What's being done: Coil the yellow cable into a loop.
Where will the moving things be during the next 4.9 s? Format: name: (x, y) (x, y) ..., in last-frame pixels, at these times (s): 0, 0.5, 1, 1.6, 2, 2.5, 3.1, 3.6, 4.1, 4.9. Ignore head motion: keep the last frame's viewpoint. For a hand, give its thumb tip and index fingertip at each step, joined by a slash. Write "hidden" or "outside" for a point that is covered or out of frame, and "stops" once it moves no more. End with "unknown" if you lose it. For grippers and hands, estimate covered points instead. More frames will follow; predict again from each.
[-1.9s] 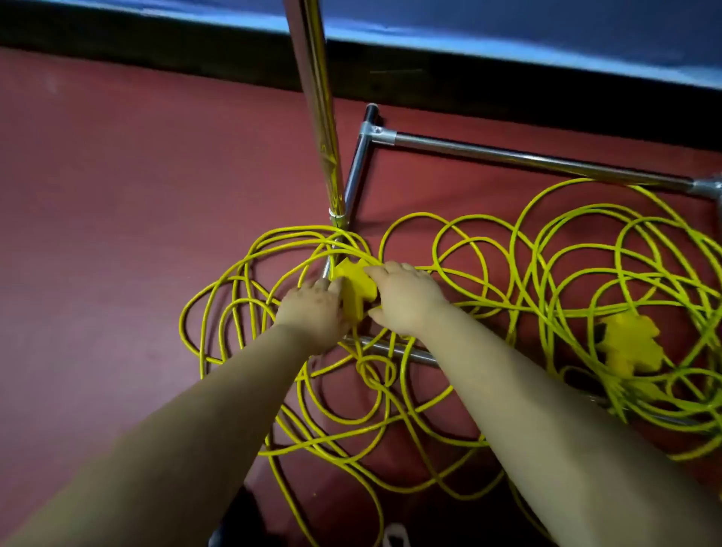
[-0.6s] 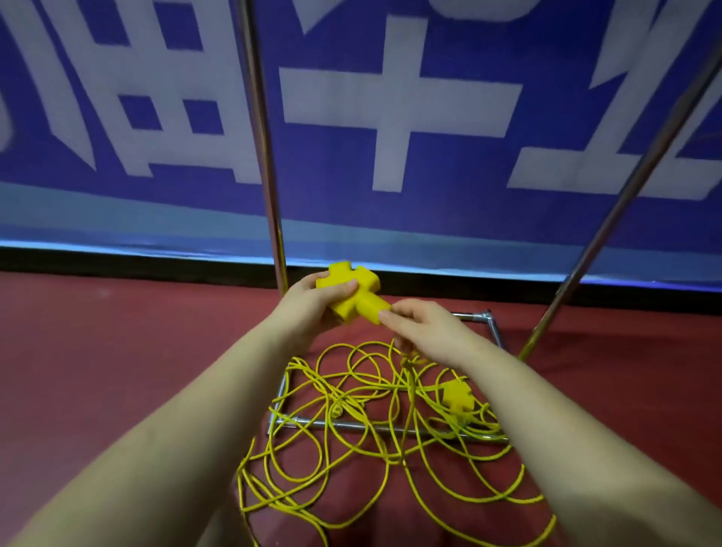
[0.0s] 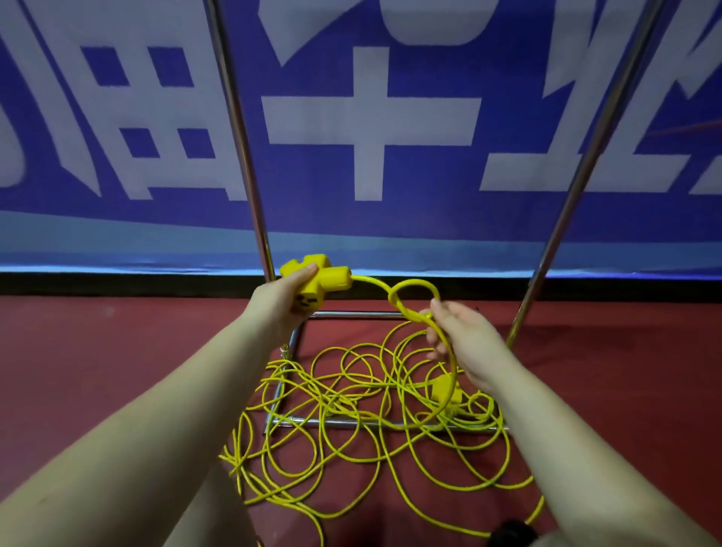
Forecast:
yellow extension cable with multi-socket head: (318, 280) (374, 359) (339, 368) (346, 366) (349, 351) (370, 338) (356, 318) (356, 312) (367, 334) (348, 318)
left hand: (314, 266)/(314, 269) (358, 307)/(367, 310) (365, 301)/(369, 337) (358, 300)/(359, 323) (363, 298)/(375, 316) (361, 305)/(377, 310) (348, 295)/(353, 295) (359, 295)/(361, 280) (371, 312)/(375, 305) (331, 291)/(337, 289)
right hand: (429, 300)/(420, 319) (384, 294)/(387, 316) (383, 294)/(379, 291) (368, 321)/(367, 309) (381, 295)/(380, 299) (402, 281)/(391, 287) (402, 283)/(382, 306) (395, 305)/(390, 316) (383, 302)/(383, 298) (401, 301)/(396, 318)

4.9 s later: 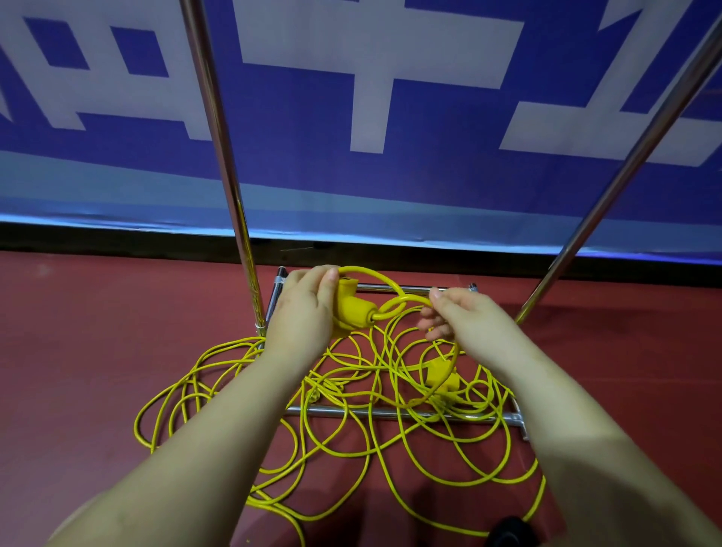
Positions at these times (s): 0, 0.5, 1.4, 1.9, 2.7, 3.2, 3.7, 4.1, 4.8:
yellow extension cable with multi-socket head: (351, 307) (384, 317) (382, 325) (374, 310) (364, 308) (368, 313) (369, 316) (380, 287) (415, 261)
left hand: (329, 270)/(335, 266) (359, 280)/(372, 268) (361, 279)/(369, 302) (342, 273)/(356, 290) (325, 260)/(369, 294) (325, 261)/(363, 305) (361, 272)/(374, 296) (324, 258)/(355, 278) (315, 285)/(342, 292)
right hand: (425, 287)/(417, 310) (406, 290)/(404, 306) (369, 305)/(379, 296) (362, 315)/(383, 270) (358, 305)/(367, 270) (364, 310)/(368, 274) (367, 326)/(369, 287) (389, 295)/(398, 272) (434, 259)/(419, 252)

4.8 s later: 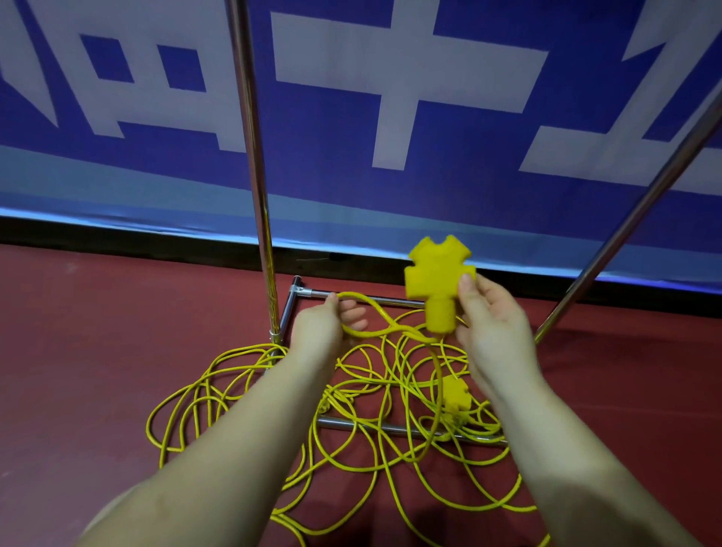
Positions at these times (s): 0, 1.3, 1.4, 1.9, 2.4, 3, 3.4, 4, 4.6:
yellow extension cable with multi-socket head: (438, 276) (371, 395) (369, 400) (393, 413) (386, 422) (390, 428) (390, 428) (387, 436) (392, 435)
left hand: (338, 295)/(363, 303) (324, 282)/(342, 287) (319, 282)/(339, 287) (402, 339)/(413, 361) (401, 390)/(397, 405) (368, 313)/(377, 313) (409, 354)/(412, 383) (368, 296)/(385, 309) (380, 314)/(395, 324)
right hand: (458, 275)/(442, 267) (408, 333)/(399, 354) (411, 352)/(403, 366) (433, 311)/(421, 306) (489, 312)/(488, 309) (386, 388)/(381, 389) (467, 288)/(462, 288) (385, 360)/(378, 358) (396, 335)/(387, 338)

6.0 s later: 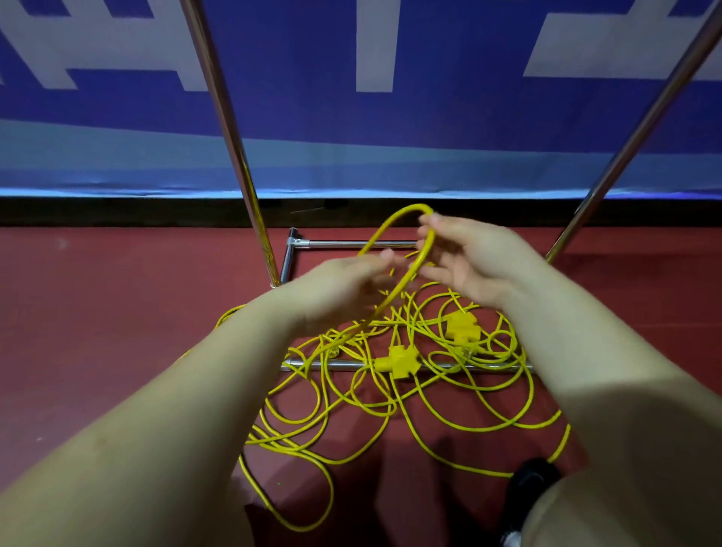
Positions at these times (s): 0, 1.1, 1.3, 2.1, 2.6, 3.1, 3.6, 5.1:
left hand: (393, 254)/(414, 266) (392, 297)/(407, 304) (375, 260)/(389, 261) (403, 299)/(415, 298) (364, 237)/(373, 232) (383, 267)/(390, 272) (353, 221)/(369, 230) (399, 269)/(405, 271)
right hand: (424, 219)/(420, 218) (472, 208)/(470, 208) (416, 245)/(412, 247) (445, 218)/(436, 223) (386, 292)/(389, 303) (425, 225)/(411, 227) (381, 262)/(379, 263) (429, 228)/(423, 240)

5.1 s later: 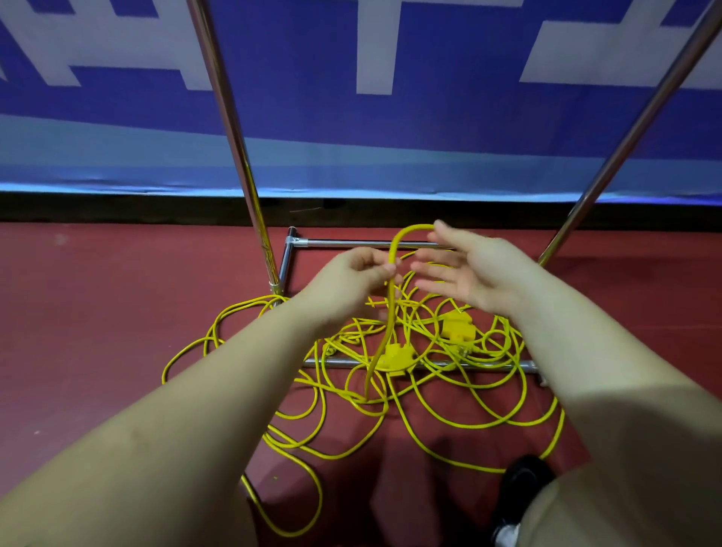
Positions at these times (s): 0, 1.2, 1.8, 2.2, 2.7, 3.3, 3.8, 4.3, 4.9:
left hand: (396, 265)/(402, 267) (364, 229)/(377, 234) (384, 255)/(390, 254) (395, 268)/(409, 273) (364, 238)/(368, 231) (396, 299)/(412, 301) (357, 213)/(371, 218) (382, 269)/(393, 273) (412, 295)/(420, 298)
right hand: (426, 227)/(420, 237) (392, 277)/(381, 271) (398, 270)/(392, 262) (409, 245)/(401, 236) (370, 303)/(363, 298) (456, 222)/(450, 221) (371, 289)/(368, 284) (428, 212)/(415, 219) (452, 221)/(445, 217)

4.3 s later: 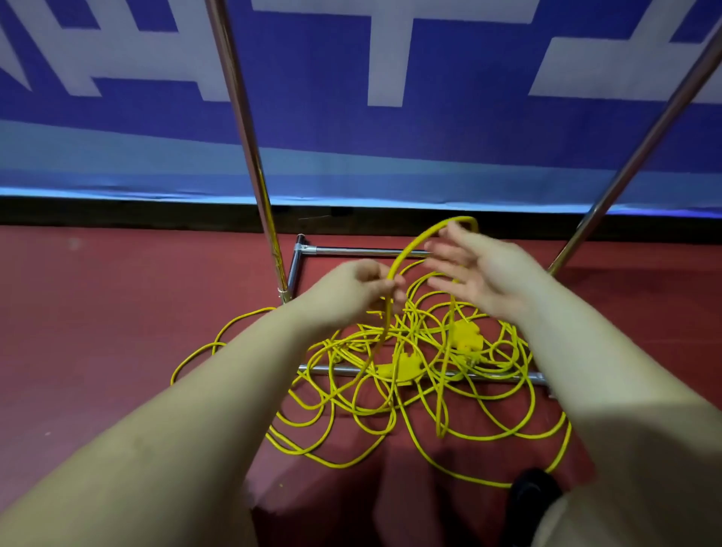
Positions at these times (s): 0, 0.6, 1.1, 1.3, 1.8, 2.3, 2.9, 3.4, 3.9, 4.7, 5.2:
left hand: (394, 280)/(405, 284) (423, 305)/(431, 309) (384, 242)/(387, 238) (398, 263)/(407, 263) (389, 252)/(398, 246) (385, 249)/(388, 238) (404, 302)/(419, 299) (364, 245)/(371, 241) (402, 287)/(413, 282) (403, 293)/(411, 286) (387, 269)/(394, 263)
right hand: (441, 225)/(427, 231) (464, 234)/(457, 230) (396, 309)/(387, 295) (423, 263)/(415, 254) (405, 292)/(398, 287) (390, 307)/(389, 300) (468, 225)/(460, 223) (393, 286)/(385, 287) (432, 239)/(419, 244) (436, 247)/(424, 246) (413, 264)/(404, 263)

